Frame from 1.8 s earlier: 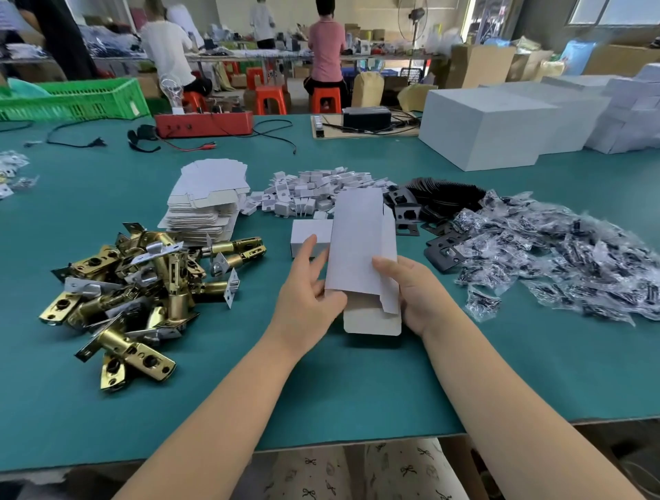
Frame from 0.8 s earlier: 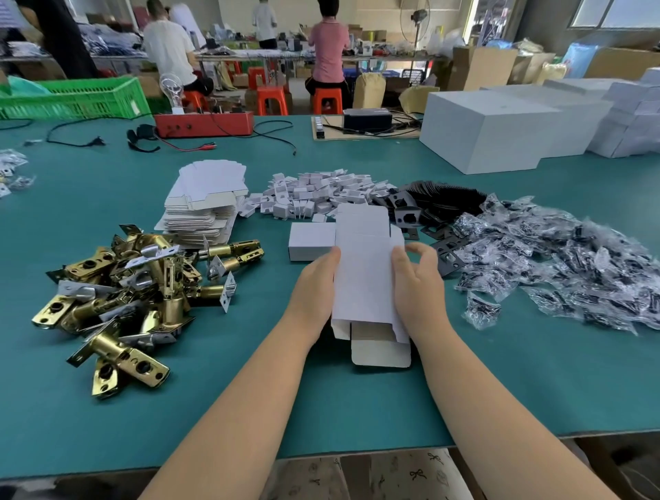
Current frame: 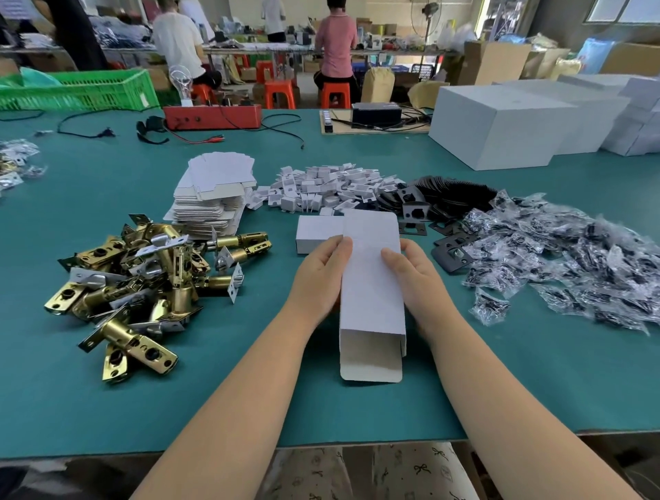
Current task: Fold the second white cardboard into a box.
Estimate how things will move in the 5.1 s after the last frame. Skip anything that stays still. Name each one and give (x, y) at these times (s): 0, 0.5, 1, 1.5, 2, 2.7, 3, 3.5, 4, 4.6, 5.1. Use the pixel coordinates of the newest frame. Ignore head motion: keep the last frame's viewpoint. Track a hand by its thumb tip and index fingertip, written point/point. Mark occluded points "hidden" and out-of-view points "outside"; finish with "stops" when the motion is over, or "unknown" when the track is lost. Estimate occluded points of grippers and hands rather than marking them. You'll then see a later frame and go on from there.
white cardboard box: (371, 289) (391, 284) (370, 264) (358, 259) (371, 288) (379, 323) (385, 324) (371, 248) (374, 246) (372, 252) (374, 246)
left hand: (349, 235)/(367, 243) (384, 318)/(368, 228) (360, 273)/(353, 217) (328, 225)/(365, 241) (358, 244)/(346, 222) (349, 264)/(359, 259) (353, 237)/(374, 257) (319, 240)/(327, 222) (318, 223)/(323, 212) (315, 224)/(336, 218) (328, 234)/(337, 231)
right hand: (382, 251)/(378, 246) (399, 247)/(390, 264) (380, 280)/(381, 220) (362, 294)/(380, 214) (389, 253)/(392, 227) (368, 264)/(367, 254) (369, 263)/(378, 247) (416, 235)/(390, 236) (394, 249)/(394, 241) (386, 254)/(386, 242) (367, 264)/(371, 239)

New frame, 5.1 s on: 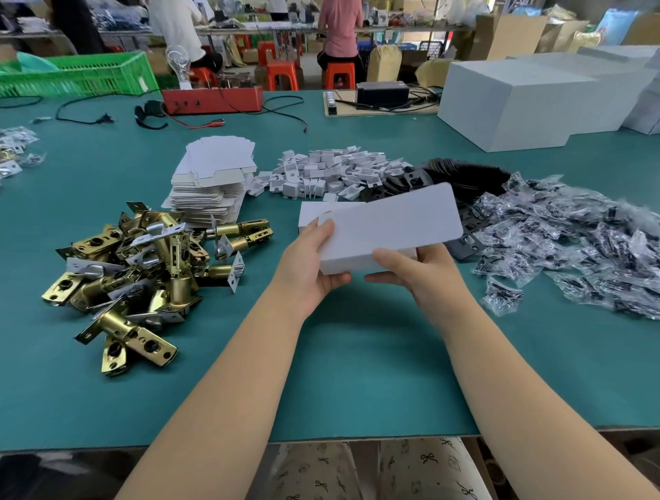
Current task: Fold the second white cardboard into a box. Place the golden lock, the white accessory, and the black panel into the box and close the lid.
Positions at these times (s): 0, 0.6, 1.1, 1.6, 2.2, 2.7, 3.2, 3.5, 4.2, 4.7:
white cardboard box: (379, 233) (380, 252) (374, 254) (366, 245) (355, 247) (356, 250) (354, 254) (356, 253) (356, 254) (348, 263)
golden lock latch: (246, 240) (246, 240) (246, 240) (246, 240) (246, 240) (246, 240) (246, 240) (246, 240) (263, 226) (360, 168)
left hand: (331, 221)/(341, 217) (362, 229)/(374, 236) (371, 229)/(370, 215) (349, 217)/(358, 218) (316, 221)/(339, 198) (335, 220)/(327, 183) (344, 225)/(327, 191) (342, 219)/(327, 199) (241, 201)/(243, 192) (355, 156)/(367, 125)
right hand: (372, 252)/(376, 226) (366, 248)/(383, 225) (341, 266)/(406, 202) (358, 251)/(403, 196) (382, 234)/(390, 209) (389, 230)/(385, 218) (357, 236)/(370, 200) (357, 241)/(367, 217) (365, 240)/(378, 213) (354, 249)/(372, 214)

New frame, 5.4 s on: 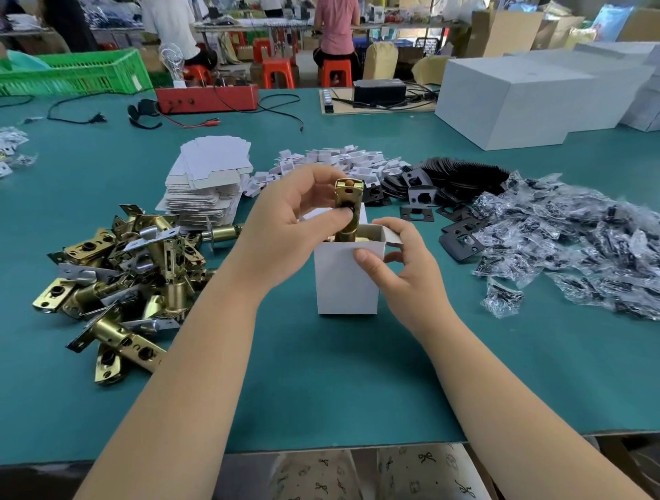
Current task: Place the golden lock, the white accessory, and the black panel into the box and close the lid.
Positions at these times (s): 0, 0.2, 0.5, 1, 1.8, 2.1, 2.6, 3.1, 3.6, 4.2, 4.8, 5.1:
golden lock latch: (348, 213) (346, 233) (343, 239) stops
white plastic accessory: hidden hidden hidden hidden hidden (373, 179) (370, 206) hidden hidden hidden hidden hidden
black metal panel: (417, 213) (417, 213) (417, 213) (417, 213) (417, 213) (417, 213) (417, 213) (417, 213) (417, 213) (401, 220) (373, 171) (344, 207)
left hand: (347, 210)/(355, 182) (341, 236)/(348, 223) (354, 251)/(346, 220) (344, 246)/(342, 224) (337, 250)/(341, 225) (336, 251)/(341, 225) (337, 250)/(341, 223) (337, 250)/(341, 225) (337, 251)/(342, 227) (337, 250)/(340, 227) (325, 227)/(344, 219) (320, 222)/(345, 221)
right hand: (357, 249)/(370, 219) (357, 248)/(371, 220) (409, 213)/(383, 215) (365, 188)/(359, 200) (348, 167)/(338, 186) (371, 169)/(378, 145) (375, 207)/(375, 195) (368, 228)/(359, 230) (401, 228)/(410, 201) (402, 229)/(416, 235) (394, 166)/(375, 163) (360, 210)/(357, 186)

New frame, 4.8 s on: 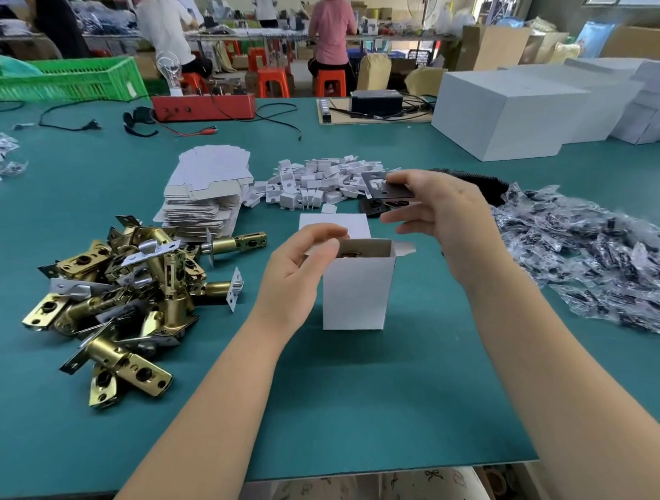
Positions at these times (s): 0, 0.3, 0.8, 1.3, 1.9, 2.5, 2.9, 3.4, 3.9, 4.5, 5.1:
black metal panel: (386, 187) (357, 223) hidden hidden hidden hidden hidden hidden hidden hidden hidden
small clear bag of screws: hidden hidden hidden hidden (434, 200) (376, 251) (364, 251) hidden hidden hidden hidden
left hand: (332, 241)/(351, 233) (327, 236)/(353, 235) (347, 255)/(350, 237) (346, 265)/(349, 238) (344, 266)/(349, 238) (346, 269)/(350, 238) (346, 272)/(350, 238) (349, 272)/(345, 232) (301, 244)/(344, 220) (338, 249)/(334, 213) (338, 259)/(347, 252)
right hand: (403, 180)/(384, 177) (368, 225)/(367, 201) (434, 230)/(433, 209) (508, 259)/(506, 242) (442, 218)/(442, 206) (375, 245)/(361, 243) (379, 236)/(372, 240) (355, 235)/(372, 277) (352, 231)/(372, 272) (387, 232)/(360, 227) (391, 258)/(363, 248)

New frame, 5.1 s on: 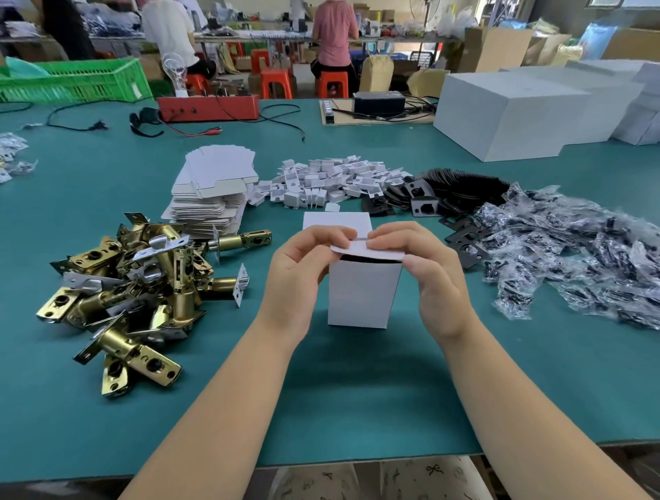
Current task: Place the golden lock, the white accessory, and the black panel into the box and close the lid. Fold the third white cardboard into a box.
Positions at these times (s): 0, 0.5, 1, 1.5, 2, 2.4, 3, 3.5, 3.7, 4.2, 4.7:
white cardboard box: (362, 286) (366, 286) (362, 282) (345, 261) (341, 211) (338, 217) (336, 213) stops
left hand: (343, 254)/(351, 247) (358, 240)/(363, 229) (345, 255)/(359, 244) (323, 241)/(314, 218) (319, 238)/(308, 208) (326, 252)/(296, 223) (321, 250)/(327, 226) (324, 249)/(329, 226) (307, 245)/(301, 210) (235, 200)/(229, 178) (248, 183)/(260, 177)
right hand: (394, 253)/(366, 243) (380, 237)/(371, 228) (372, 262)/(370, 245) (348, 275)/(381, 226) (354, 265)/(366, 211) (347, 255)/(362, 223) (350, 251)/(361, 215) (353, 252)/(355, 216) (357, 247)/(357, 220) (360, 248)/(368, 220) (363, 244)/(373, 221)

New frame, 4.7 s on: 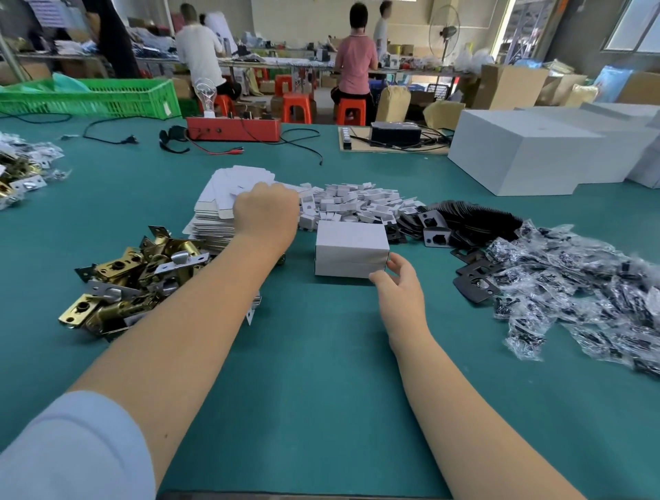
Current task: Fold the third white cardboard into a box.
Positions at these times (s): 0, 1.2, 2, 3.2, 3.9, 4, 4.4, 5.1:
white cardboard box blank: (237, 186) (394, 286) (392, 274) (392, 303) (386, 301) (388, 303) (397, 312) (374, 304)
left hand: (268, 206)/(279, 201) (394, 322)/(368, 265) (352, 299)/(366, 249) (368, 259)/(364, 285) (362, 257)/(373, 238) (361, 258)/(381, 250) (359, 257)/(382, 256) (361, 260)/(326, 241)
right hand: (374, 271)/(385, 249) (427, 261)/(381, 266) (408, 271)/(375, 270) (423, 267)/(431, 300) (393, 275)/(403, 245) (393, 276)/(397, 248) (401, 273)/(389, 283) (409, 259)/(390, 263)

